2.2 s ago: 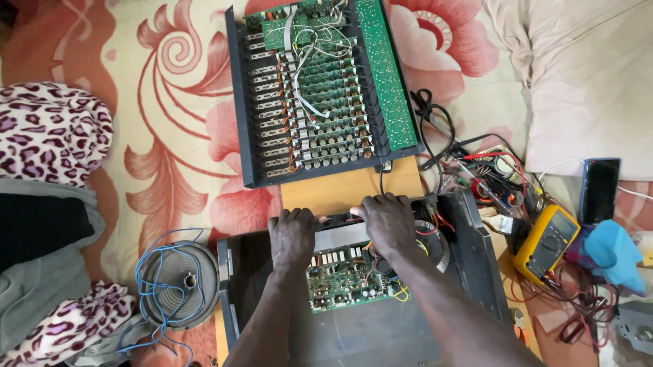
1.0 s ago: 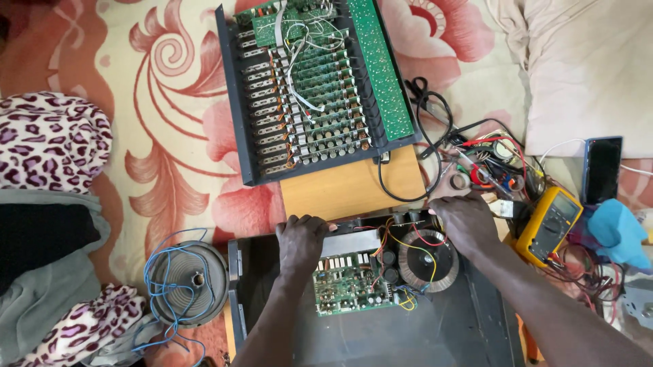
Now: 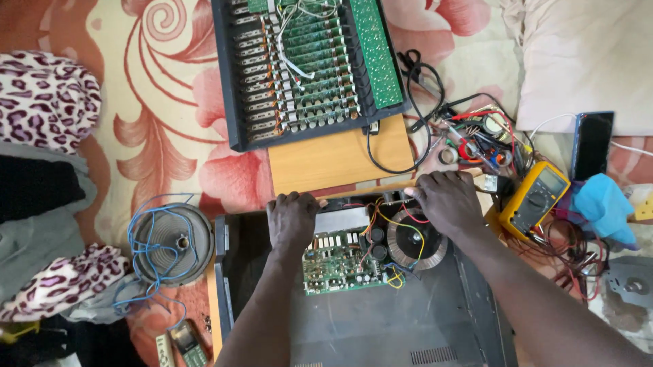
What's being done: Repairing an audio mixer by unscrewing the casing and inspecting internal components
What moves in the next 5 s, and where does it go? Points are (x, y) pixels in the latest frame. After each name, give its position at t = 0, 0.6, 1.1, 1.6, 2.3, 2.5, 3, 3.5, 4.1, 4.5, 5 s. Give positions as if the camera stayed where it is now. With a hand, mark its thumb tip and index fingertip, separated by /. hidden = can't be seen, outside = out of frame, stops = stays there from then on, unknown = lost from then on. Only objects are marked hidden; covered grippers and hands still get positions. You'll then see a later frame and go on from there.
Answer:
black mixer chassis with transformer: (359, 287) (361, 290) (363, 286) (363, 281) (366, 284) (365, 282) (361, 284) (360, 276) (355, 271) stops
mixer top panel with green circuit boards: (306, 53) (306, 53) (306, 53) (306, 53) (306, 53) (306, 53) (306, 53) (306, 53) (306, 53) (306, 53) (303, 67)
black power cord with plug: (420, 127) (420, 127) (420, 127) (420, 127) (413, 127) (409, 134) (413, 146) (421, 152) (384, 164) (377, 161) (397, 147)
left hand: (319, 204)/(314, 209) (321, 208)/(313, 212) (323, 211)/(314, 215) (324, 213)/(314, 216) (326, 218)/(312, 219) (332, 219)/(314, 219) (356, 201)/(354, 198) (361, 202)/(355, 196) (335, 143)/(336, 149) (321, 125)/(318, 129) (299, 125)/(307, 131)
right hand: (408, 191)/(423, 185) (406, 191)/(423, 186) (405, 195)/(423, 188) (399, 177)/(410, 175) (412, 173)/(404, 168) (396, 179)/(402, 169) (393, 183)/(394, 185) (423, 181)/(420, 191) (382, 162)/(381, 157) (360, 133)/(382, 122) (347, 130)/(367, 119)

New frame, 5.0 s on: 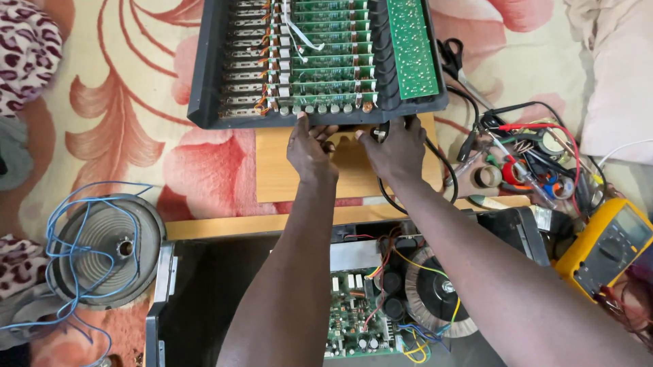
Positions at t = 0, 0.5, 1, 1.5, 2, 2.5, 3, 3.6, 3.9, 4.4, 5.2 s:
black mixer chassis with transformer: (357, 311) (357, 311) (357, 311) (357, 311) (357, 311) (357, 311) (357, 311) (340, 324) (341, 316) (343, 307) (339, 312)
mixer top panel with green circuit boards: (316, 53) (317, 47) (319, 45) (319, 54) (323, 70) (342, 119) stops
black power cord with plug: (423, 163) (406, 126) (405, 122) (438, 122) (430, 145) (365, 161) (379, 196) (331, 254) (371, 262) (388, 226) (339, 293)
left hand: (301, 117)/(311, 127) (298, 110)/(314, 111) (305, 103)/(319, 97) (307, 103)/(319, 100) (323, 120)/(324, 129) (334, 149)/(341, 158) (351, 206)/(344, 213) (359, 216)/(352, 203) (361, 230)/(357, 229) (362, 231)/(354, 227) (357, 248)/(363, 240)
right hand: (362, 132)/(391, 121) (378, 148)/(385, 149) (388, 138)/(405, 125) (442, 133)/(458, 127) (471, 155)/(467, 135) (401, 176)/(416, 162) (406, 206)/(421, 204) (317, 354)/(320, 312) (411, 332)/(396, 316) (466, 221)/(456, 198) (365, 336)/(361, 333)

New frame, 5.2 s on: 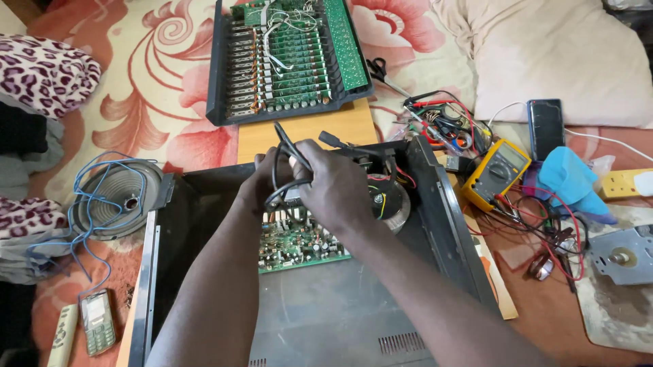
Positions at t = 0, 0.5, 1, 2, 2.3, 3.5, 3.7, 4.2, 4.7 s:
black power cord with plug: (291, 173) (324, 197) (337, 232) (340, 267) (357, 252) (349, 271) stops
left hand: (309, 164)/(315, 163) (312, 165)/(313, 156) (328, 185)/(315, 154) (299, 212)/(311, 150) (317, 174)/(313, 151) (310, 153)/(308, 160) (297, 168)/(298, 156) (240, 200)/(226, 174) (257, 261)/(243, 261)
right hand: (300, 168)/(296, 162) (316, 202)/(317, 189) (331, 263)/(327, 258) (307, 328)/(322, 321) (409, 274)/(414, 254) (322, 254)/(325, 249) (384, 171)/(389, 160) (419, 197)/(427, 161) (421, 199)/(432, 163)

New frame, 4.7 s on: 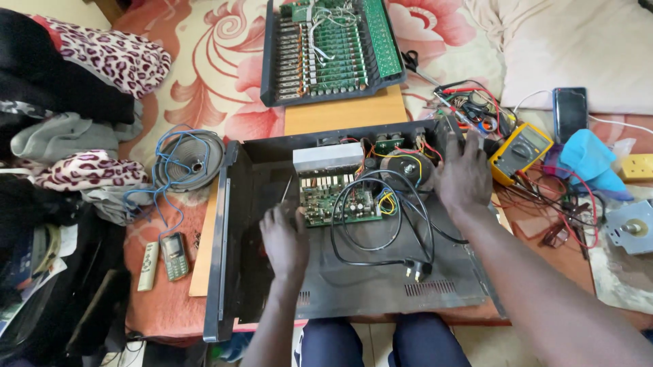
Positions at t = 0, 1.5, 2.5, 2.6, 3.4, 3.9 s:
black mixer chassis with transformer: (352, 224) (345, 225) (358, 313) (360, 323) outside outside
left hand: (301, 211)/(289, 211) (312, 130)/(296, 141) (304, 214)/(295, 225) (305, 229)/(296, 239) (341, 265)/(323, 239) (389, 336)/(374, 317)
right hand: (442, 165)/(453, 133) (373, 123)/(391, 131) (387, 201)/(409, 209) (392, 217)/(414, 223) (408, 241)/(417, 223) (402, 348)/(402, 315)

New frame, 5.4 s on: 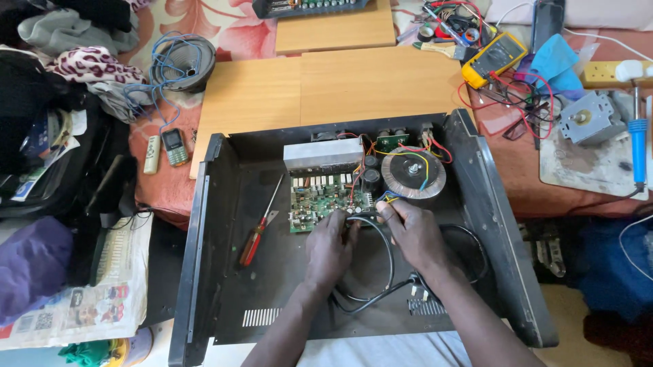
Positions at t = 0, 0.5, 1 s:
black power cord with plug: (377, 260) (377, 258) (333, 251)
left hand: (358, 225)/(349, 221) (330, 219)/(329, 215) (224, 183)/(261, 183)
right hand: (381, 204)/(384, 224) (406, 190)/(402, 192) (386, 218)/(388, 220)

